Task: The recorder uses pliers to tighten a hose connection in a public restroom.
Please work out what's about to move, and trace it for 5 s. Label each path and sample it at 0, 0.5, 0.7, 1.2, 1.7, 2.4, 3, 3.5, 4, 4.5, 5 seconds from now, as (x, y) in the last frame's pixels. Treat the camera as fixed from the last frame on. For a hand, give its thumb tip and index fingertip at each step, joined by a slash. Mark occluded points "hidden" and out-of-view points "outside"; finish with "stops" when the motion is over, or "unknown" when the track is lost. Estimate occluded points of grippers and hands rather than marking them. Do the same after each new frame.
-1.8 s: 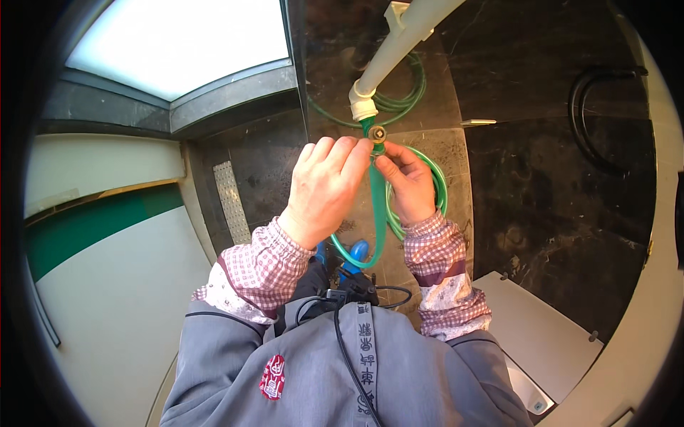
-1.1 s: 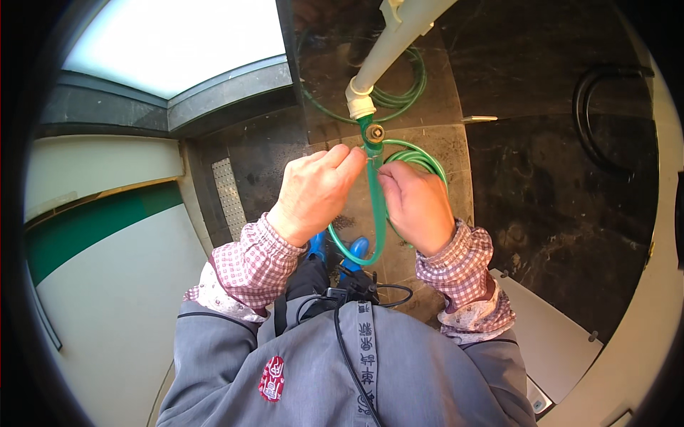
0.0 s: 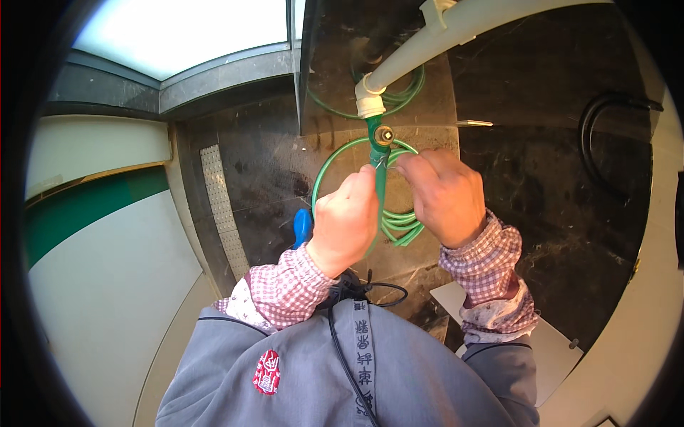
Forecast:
thin metal wire: (382, 160) (379, 168) (381, 166) (380, 165) (376, 169) (373, 178) (371, 176) (368, 170) hidden hidden hidden
green garden hose: (382, 197) (382, 197) (382, 197) (382, 197) (372, 185) (363, 221) (344, 236) (343, 215) (302, 187) (414, 201) (414, 201)
left hand: (369, 193)/(373, 171) (372, 173)/(370, 156) (370, 165)/(366, 150) (369, 162)/(376, 146) (367, 167)/(371, 147) (395, 169)/(387, 174) (392, 179)/(369, 180) (383, 172)/(377, 167) (330, 149)/(334, 131) (372, 141)/(378, 119) (389, 110)/(398, 90)
right hand: (408, 176)/(412, 168) (405, 179)/(410, 175) (405, 181)/(409, 177) (396, 178)/(393, 165) (351, 181)/(355, 172) (351, 220)/(354, 211) (347, 241)/(349, 224) (346, 232)/(351, 224) (405, 223)/(413, 208) (629, 261)/(629, 269) (636, 248)/(630, 256)

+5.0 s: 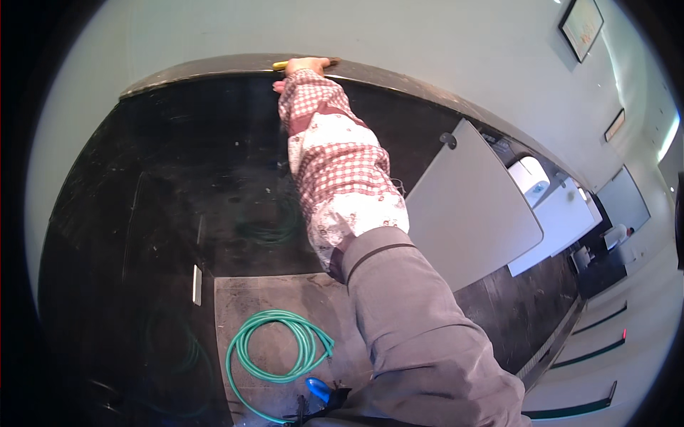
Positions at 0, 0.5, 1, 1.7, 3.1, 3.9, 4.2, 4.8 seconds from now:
yellow-handled pliers: (305, 64) (283, 194) outside outside outside outside outside outside
green garden hose: (278, 348) (278, 348) outside outside outside stops
left hand: outside (188, 368)/(180, 354) outside outside outside outside outside outside
right hand: (296, 59)/(315, 65) (265, 237)/(269, 207) outside outside outside outside outside outside

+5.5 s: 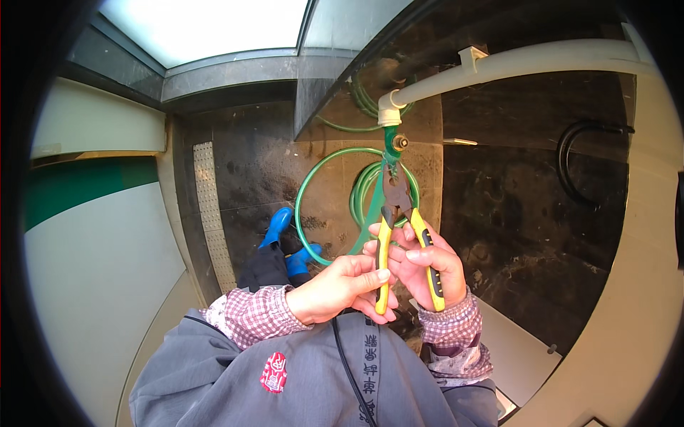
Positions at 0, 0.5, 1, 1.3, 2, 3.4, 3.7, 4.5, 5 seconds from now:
yellow-handled pliers: (399, 216) (403, 220) (410, 223) (408, 224) (410, 226) (387, 205) (377, 207) (371, 212) (363, 209)
left hand: (385, 272)/(395, 281) (399, 275)/(408, 286) (389, 277)/(404, 258) (407, 233)/(419, 224) (409, 183)/(420, 212) (370, 182)/(376, 182) (365, 184)/(374, 183) (361, 187)/(368, 185) (361, 186)/(368, 187)
right hand: (413, 252)/(405, 228) (406, 252)/(404, 232) (404, 261)/(417, 236) (406, 262)/(418, 233) (445, 265)/(411, 255) (374, 291)/(389, 243) (353, 296)/(371, 249) (338, 288)/(359, 249) (328, 291)/(349, 253)

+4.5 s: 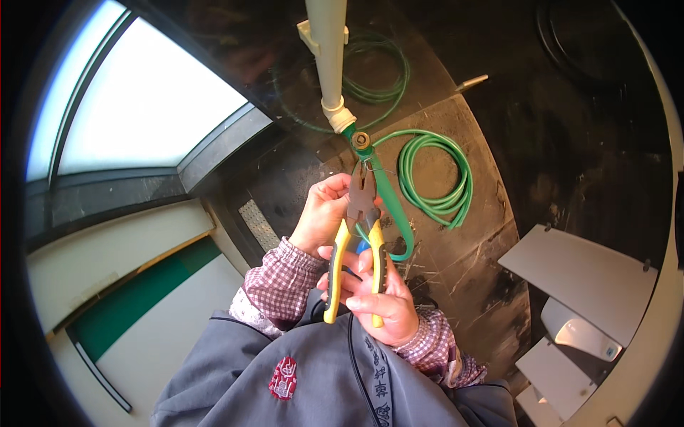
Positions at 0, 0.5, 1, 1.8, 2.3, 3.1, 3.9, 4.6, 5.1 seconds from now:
left hand: (360, 194)/(365, 189) (360, 193)/(368, 191) (348, 195)/(354, 197) (354, 177)/(363, 162) (353, 164)/(358, 157) (355, 163)/(378, 149) stops
right hand: (357, 305)/(362, 263) (349, 310)/(356, 269) (348, 306)/(356, 268) (353, 308)/(358, 270) (356, 310)/(363, 273) (366, 313)/(373, 275) (395, 296)/(389, 267) (381, 311)/(382, 275) (384, 309)/(382, 273)

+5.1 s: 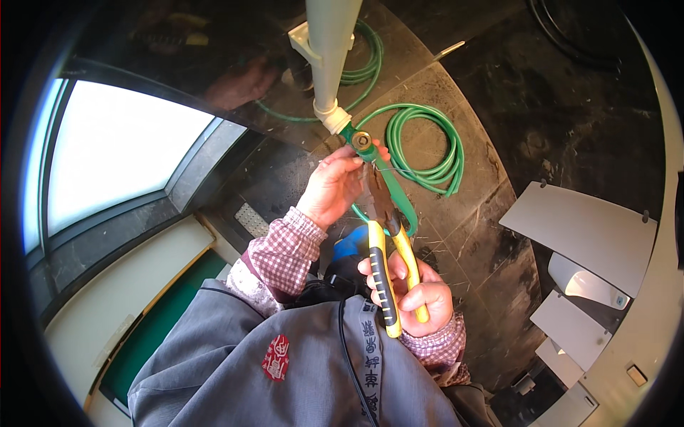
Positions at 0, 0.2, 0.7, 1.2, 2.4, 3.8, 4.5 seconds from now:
yellow-handled pliers: (386, 226) (381, 223) (405, 216) (409, 207) (420, 203) (381, 218) (379, 221)
left hand: (359, 161)/(377, 142) (358, 162)/(377, 142) (360, 162)/(376, 144) (365, 162)/(357, 161) (367, 164)/(379, 138) stops
right hand: (409, 306)/(402, 272) (402, 306)/(401, 271) (417, 311)/(419, 267) (418, 299)/(429, 268) (425, 292)/(431, 255) (411, 294)/(397, 259) (403, 306)/(393, 270)

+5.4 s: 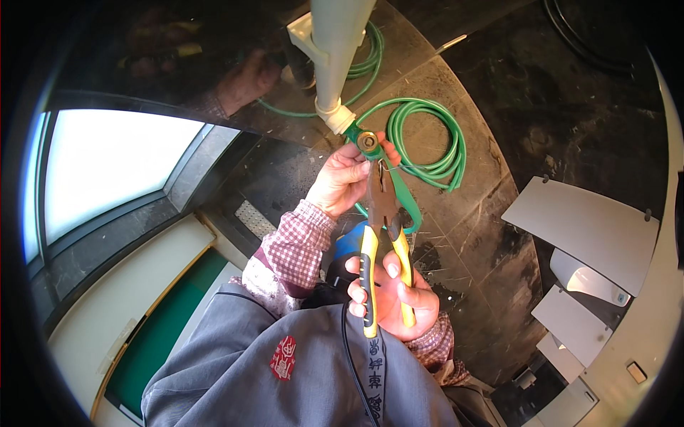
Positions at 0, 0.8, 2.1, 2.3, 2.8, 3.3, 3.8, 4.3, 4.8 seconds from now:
yellow-handled pliers: (384, 226) (389, 228) (380, 225) (379, 225) (379, 223) (381, 222) (373, 226) (365, 228) (363, 225)
left hand: (367, 166)/(380, 135) (368, 166)/(383, 135) (374, 162)/(391, 136) (374, 162)/(390, 136) (375, 161)/(393, 136) (373, 162)/(388, 136) (358, 198)/(369, 218) (366, 180)/(387, 211) (346, 155)/(356, 164)
right hand: (407, 293)/(400, 273) (419, 308)/(419, 277) (378, 297)/(390, 275) (374, 295)/(386, 274) (367, 291)/(372, 244) (378, 300)/(379, 264) (375, 305)/(370, 248) (350, 288)/(357, 239) (354, 292)/(353, 247)

